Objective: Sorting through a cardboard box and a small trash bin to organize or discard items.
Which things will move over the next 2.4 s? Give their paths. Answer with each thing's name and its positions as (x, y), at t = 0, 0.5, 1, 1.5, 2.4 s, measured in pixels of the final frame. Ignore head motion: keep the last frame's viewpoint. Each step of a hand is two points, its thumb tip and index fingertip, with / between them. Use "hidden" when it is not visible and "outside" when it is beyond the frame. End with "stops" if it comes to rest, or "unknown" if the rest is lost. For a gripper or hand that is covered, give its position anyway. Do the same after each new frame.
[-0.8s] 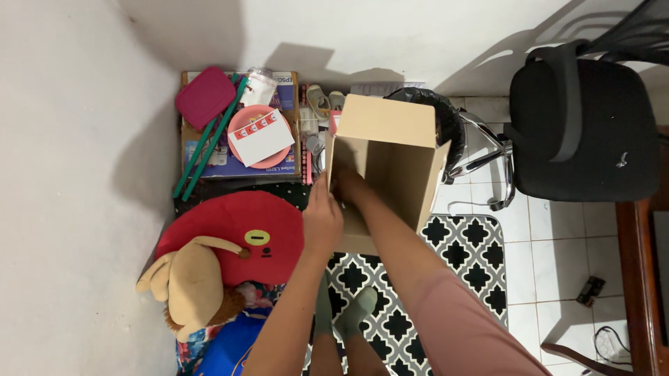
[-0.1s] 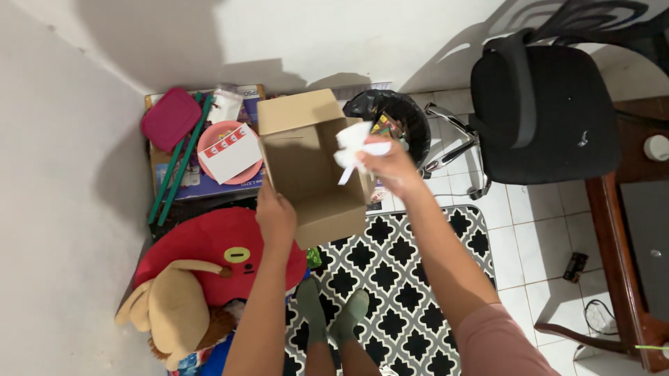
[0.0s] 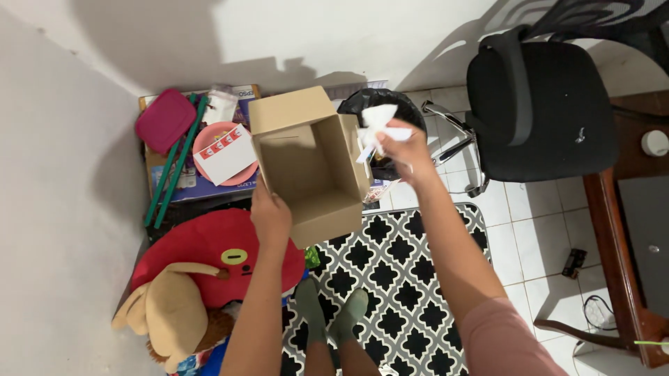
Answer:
open cardboard box: (306, 165) (312, 161) (317, 160) (407, 180) outside
crumpled white paper scraps: (377, 128) (384, 147) stops
left hand: (274, 195)/(260, 171) (279, 190)/(267, 167) (280, 184)/(267, 158) (357, 209)/(339, 166) (638, 300)/(655, 247)
right hand: (380, 135)/(381, 123) (395, 134)/(400, 127) (368, 181)/(370, 157) (453, 225)/(457, 186) outside

